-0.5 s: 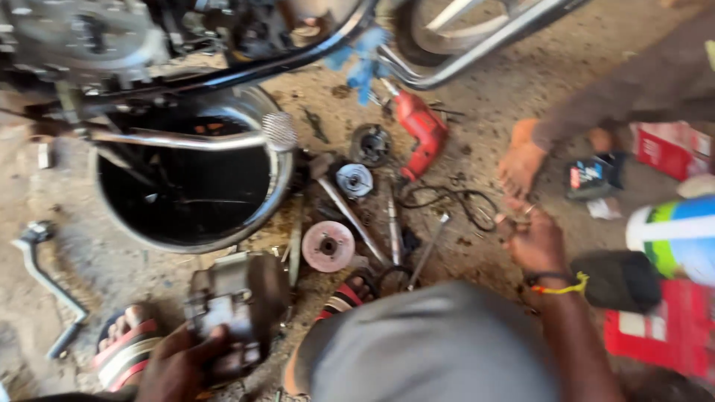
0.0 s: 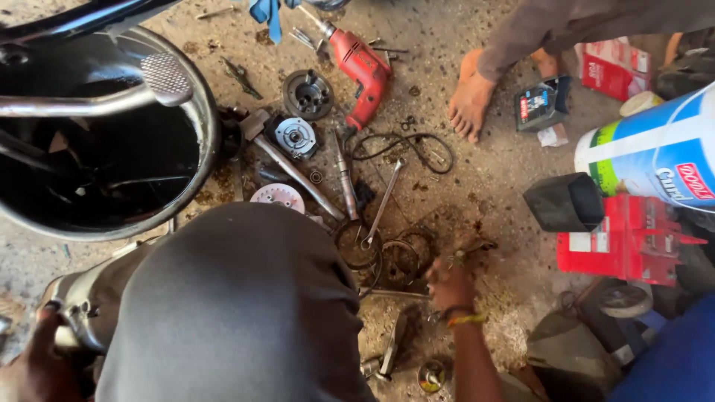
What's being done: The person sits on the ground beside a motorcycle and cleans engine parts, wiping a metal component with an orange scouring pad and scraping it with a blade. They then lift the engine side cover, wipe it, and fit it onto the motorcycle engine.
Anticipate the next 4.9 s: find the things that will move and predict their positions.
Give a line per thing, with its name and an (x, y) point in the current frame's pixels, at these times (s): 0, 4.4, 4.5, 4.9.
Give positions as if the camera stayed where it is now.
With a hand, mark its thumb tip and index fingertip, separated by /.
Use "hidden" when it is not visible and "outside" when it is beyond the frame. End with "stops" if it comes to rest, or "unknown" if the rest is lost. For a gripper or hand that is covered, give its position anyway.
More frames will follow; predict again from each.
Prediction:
silver metal engine side cover: (95, 296) hidden hidden (131, 362)
left hand: (226, 374)/(217, 383) outside outside outside
right hand: (443, 260)/(435, 262) outside outside outside/(104, 322)

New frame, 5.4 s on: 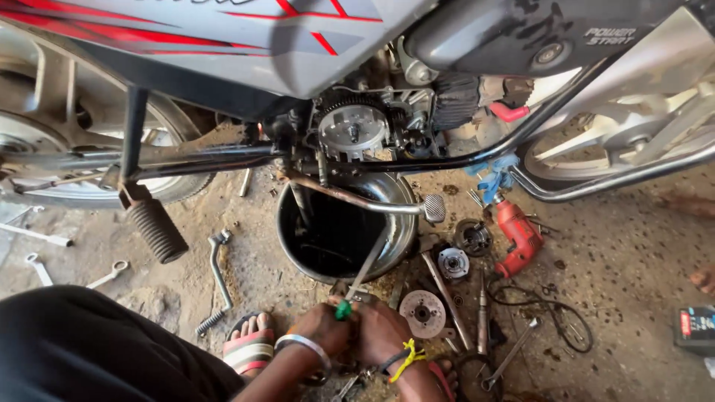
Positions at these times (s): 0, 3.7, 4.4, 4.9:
silver metal engine side cover: (355, 318) (381, 239) (394, 185) (400, 182)
long green-handled screwdriver: (361, 276) (409, 391) (446, 321) (443, 341)
left hand: (355, 312)/(338, 317) (340, 187)/(340, 219) (351, 135)/(356, 157) (354, 134)/(358, 160)
right hand: (355, 339)/(350, 312) outside (469, 368)/(457, 326) outside/(465, 362)

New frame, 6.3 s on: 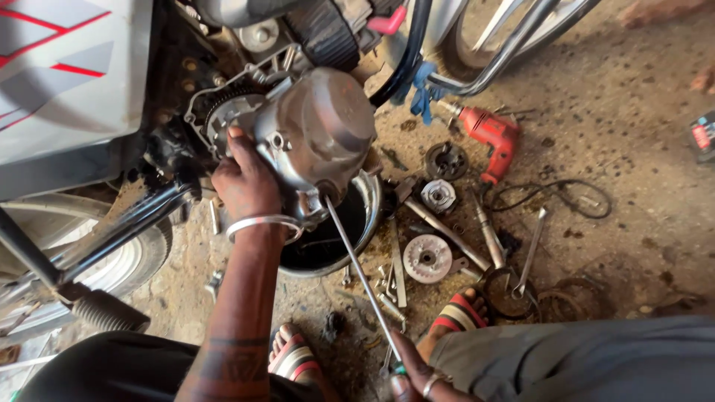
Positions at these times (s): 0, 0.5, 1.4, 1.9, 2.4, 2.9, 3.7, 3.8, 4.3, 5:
silver metal engine side cover: (311, 140) (307, 156) (315, 144) (310, 143) (305, 141) (308, 149) (288, 162) (292, 161) (294, 153) (286, 157)
long green-handled screwdriver: (380, 290) (371, 284) hidden hidden hidden (491, 196) (440, 287) (439, 285) (437, 293) (437, 293)
left hand: (234, 129)/(260, 162) (246, 141)/(269, 168) (251, 129)/(266, 171) unknown

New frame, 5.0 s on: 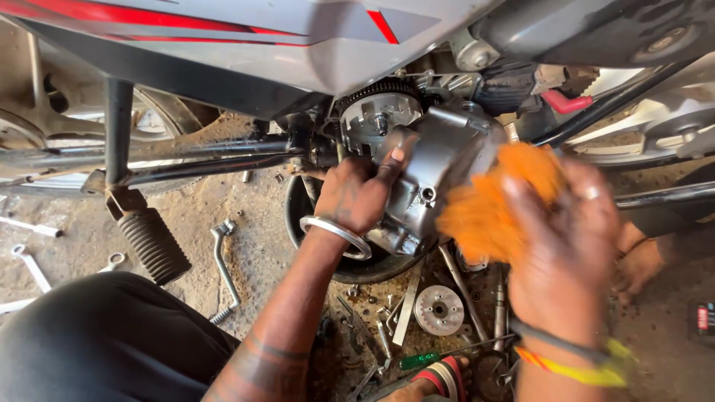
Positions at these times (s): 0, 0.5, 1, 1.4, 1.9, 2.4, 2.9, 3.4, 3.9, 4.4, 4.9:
silver metal engine side cover: (438, 173) (442, 159) (443, 164) (456, 159) (442, 167) (438, 168) (438, 168) (436, 173) (429, 179) (426, 172) (431, 175)
orange scouring pad: (499, 203) (428, 186) (429, 250) (434, 193) (430, 212) (402, 246) (402, 237) (414, 248) (444, 248) (370, 321) (396, 259)
left hand: (403, 152)/(382, 192) (414, 149)/(394, 182) (418, 149)/(403, 181) (420, 150)/(415, 183) (418, 150)/(426, 174) (413, 147)/(424, 176) (412, 148)/(425, 168) (419, 150)/(425, 175) (412, 146)/(423, 169) (408, 141)/(423, 169) (415, 143)/(430, 167)
right hand: (521, 188)/(531, 171) (417, 247)/(421, 190) (427, 277)/(415, 246) (402, 266)/(402, 239) (414, 255)/(416, 205) (403, 282)/(401, 246) (419, 278)/(408, 248) (422, 276)/(414, 239) (431, 288)/(417, 257) (411, 318)/(382, 297) (417, 294)/(395, 267)

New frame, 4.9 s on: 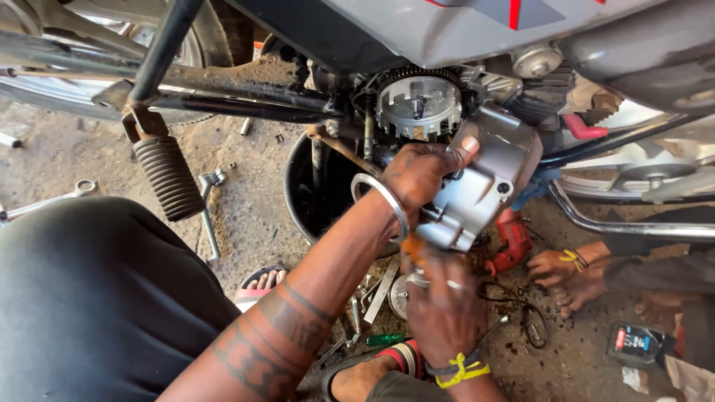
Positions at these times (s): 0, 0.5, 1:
orange scouring pad: (418, 250) (455, 228) (476, 243)
right hand: (431, 287)/(417, 258) (422, 266)/(414, 238) (473, 270)/(473, 245)

